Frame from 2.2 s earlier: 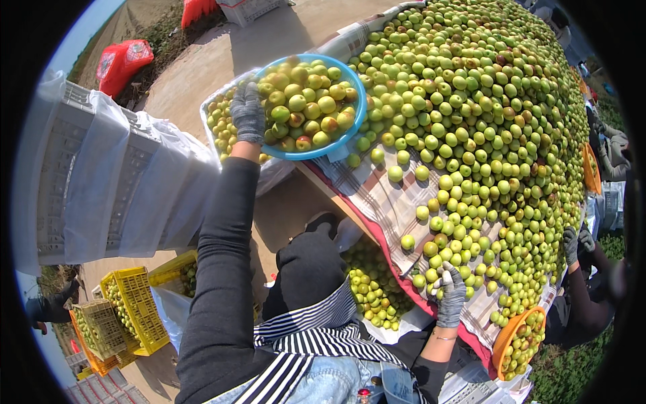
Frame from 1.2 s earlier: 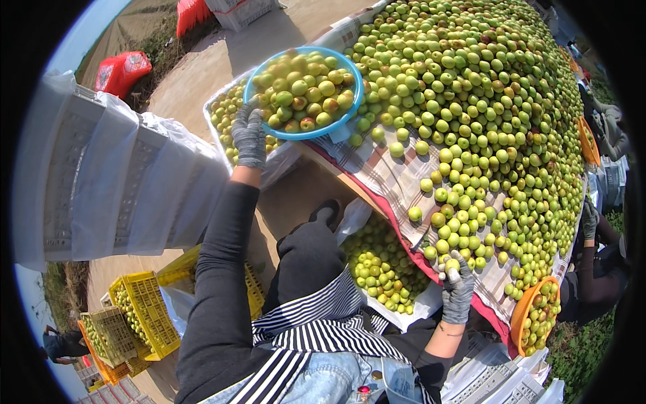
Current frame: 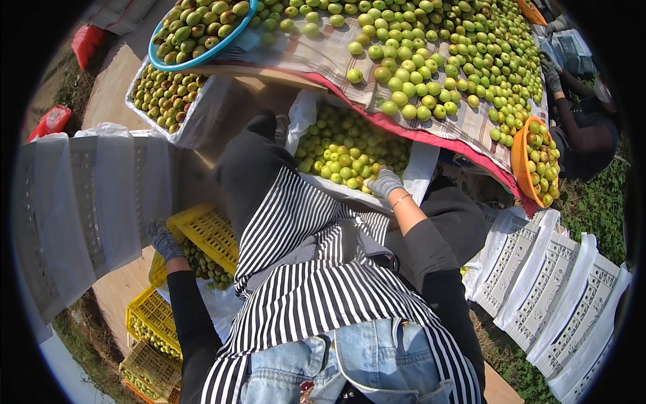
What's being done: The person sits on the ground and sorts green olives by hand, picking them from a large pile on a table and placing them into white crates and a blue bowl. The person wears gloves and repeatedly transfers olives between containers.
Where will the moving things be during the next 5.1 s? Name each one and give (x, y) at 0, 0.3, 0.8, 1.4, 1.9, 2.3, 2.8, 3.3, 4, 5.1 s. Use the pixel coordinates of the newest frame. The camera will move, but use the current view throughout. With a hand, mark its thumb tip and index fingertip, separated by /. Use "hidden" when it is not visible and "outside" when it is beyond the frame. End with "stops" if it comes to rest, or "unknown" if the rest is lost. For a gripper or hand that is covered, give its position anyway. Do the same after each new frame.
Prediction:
small white paper label: (247, 40) (247, 40) hidden hidden (260, 91) (248, 81) (255, 68) (254, 70) (322, 132) hidden
small white paper label: hidden hidden hidden hidden hidden hidden hidden (290, 19) (403, 165) (401, 169)
left hand: (159, 219)/(156, 216) (256, 86)/(254, 73) (258, 57)/(250, 47) (254, 49)/(251, 45) (250, 95)/(252, 92) (249, 86)/(244, 84) (261, 76)/(255, 80) (258, 80)/(255, 77) (315, 132)/(317, 129) (233, 50)/(247, 48)
right hand: (363, 183)/(382, 170) (349, 188)/(384, 164) (339, 155)/(355, 142) (380, 177)/(388, 151) (332, 183)/(349, 166) (287, 60)/(286, 52) (263, 33)/(268, 14) (292, 17)/(299, 14) (411, 165)/(418, 163) outside

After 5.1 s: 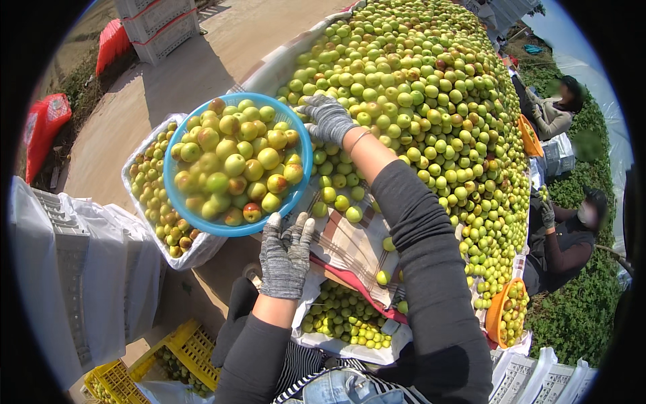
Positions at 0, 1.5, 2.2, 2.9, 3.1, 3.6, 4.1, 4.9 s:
handful of green and reddish olives: hidden hidden hidden hidden hidden (346, 304) (364, 302) (379, 328)
left hand: (271, 218)/(283, 212) (319, 217)/(307, 196) (374, 234)/(375, 212) (391, 222)/(385, 213) (367, 252)/(365, 252) (337, 281)/(353, 292) (363, 314)/(365, 281) (377, 325)/(381, 325)
right hand: (303, 128)/(300, 108) (423, 246)/(423, 222) (451, 315)/(463, 304) (460, 316)/(465, 311) (453, 309)/(463, 300) (419, 269)/(422, 257) (417, 302)/(427, 287) (375, 333)/(380, 312)

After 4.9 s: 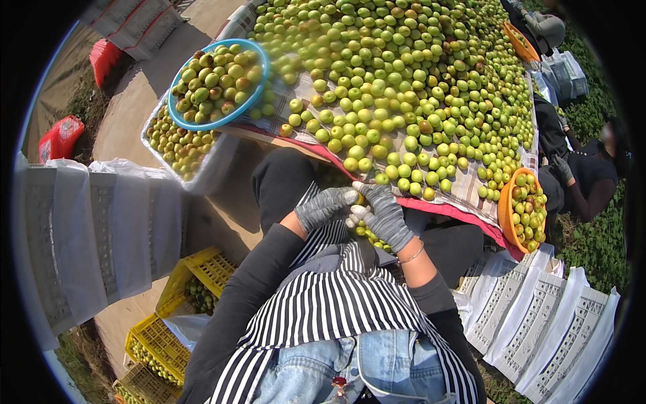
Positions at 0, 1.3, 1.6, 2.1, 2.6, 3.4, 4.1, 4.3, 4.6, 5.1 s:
handful of green and reddish olives: (358, 200) hidden (339, 116) (348, 114) (344, 107) (355, 114) (339, 102) stops
left hand: (353, 194)/(363, 200) (333, 81)/(327, 76) (334, 97)/(341, 106) (332, 91)/(346, 95) (336, 82)/(343, 85) (339, 91)/(366, 98) (315, 87)/(338, 85) (314, 85)/(334, 83) (314, 85)/(330, 84) (314, 87)/(332, 88)
right hand: (356, 208)/(357, 184) (410, 151)/(417, 135) (379, 70)/(381, 54) (367, 89)/(363, 75) (318, 37)/(315, 24) (389, 93)/(385, 81) (375, 96)/(375, 88) (392, 122)/(392, 107) (415, 137)/(418, 119) (366, 96)/(370, 87)

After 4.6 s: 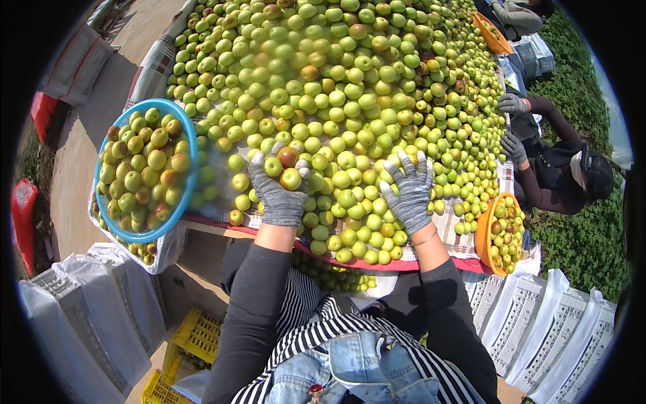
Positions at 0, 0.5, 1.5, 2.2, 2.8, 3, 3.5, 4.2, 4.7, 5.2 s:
handful of green and reddish olives: (285, 168) (288, 168) (280, 163) (289, 155) (287, 156) (286, 159) (288, 159) (285, 160) (289, 160) (293, 158)
left hand: (257, 153)/(278, 143) (259, 153)/(281, 145) (248, 155)/(271, 143) (251, 148)/(285, 123) (256, 149)/(284, 127) (254, 150)/(283, 129) (260, 149)/(289, 134) (258, 151)/(283, 131) (261, 147)/(284, 133) (282, 146)/(301, 130)
right hand: (386, 186)/(389, 166) (322, 139)/(327, 125) (300, 146)/(299, 122) (374, 176)/(370, 150) (346, 123)/(348, 108) (349, 145)/(355, 131) (411, 127)/(420, 113) (372, 178)/(366, 162) (338, 136)/(332, 119) (431, 203)/(419, 190)

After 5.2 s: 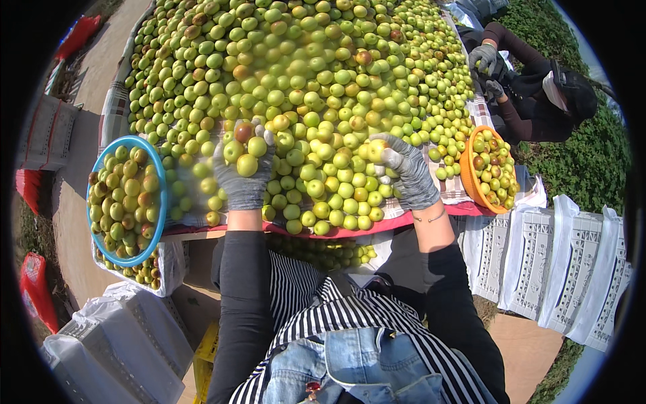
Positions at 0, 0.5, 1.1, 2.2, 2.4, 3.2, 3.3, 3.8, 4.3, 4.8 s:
handful of green and reddish olives: (244, 149) (211, 179) (230, 285) (205, 243) (213, 216) hidden hidden hidden hidden hidden
yellow-green olive: (378, 150) (481, 259) (453, 291) hidden hidden hidden hidden hidden hidden hidden
green olive: hidden (478, 274) (449, 304) (443, 278) (445, 275) (409, 274) (375, 289) (247, 381) hidden hidden
left hand: (230, 141)/(246, 123) (189, 179)/(208, 151) (219, 280)/(225, 258) (188, 243)/(194, 232) (190, 212)/(201, 200) (199, 272)/(205, 263) (193, 310)/(196, 297) (238, 382)/(237, 372) (211, 369)/(212, 363) (226, 290)/(228, 273)
right hand: (385, 151)/(373, 142) (483, 263)/(483, 253) (456, 296)/(454, 294) (455, 273)/(439, 264) (457, 272)/(442, 261) (419, 279)/(409, 258) (388, 299)/(372, 272) (281, 392)/(260, 386) (390, 250)/(393, 234) (394, 172)/(397, 155)

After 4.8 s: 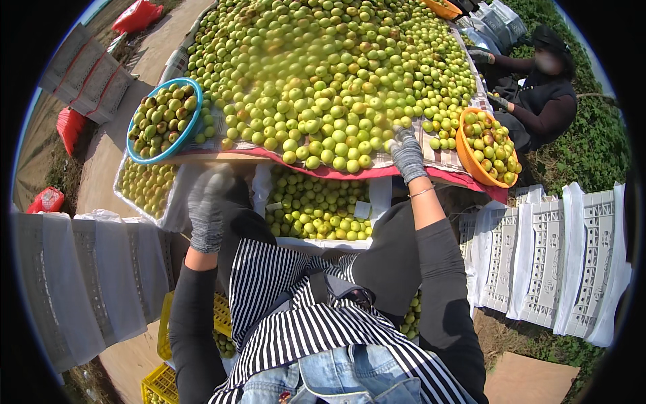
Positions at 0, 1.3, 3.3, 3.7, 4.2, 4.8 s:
left hand: (214, 179)/(222, 168) (321, 125)/(328, 136) (317, 119)/(322, 125) (318, 123)/(325, 131) (329, 118)/(345, 124) (322, 116)/(329, 123)
right hand: (390, 140)/(394, 127) (358, 104)/(361, 94) (374, 94)/(379, 84) (393, 99)/(396, 97) (373, 103)/(383, 97) (367, 88)/(374, 86)

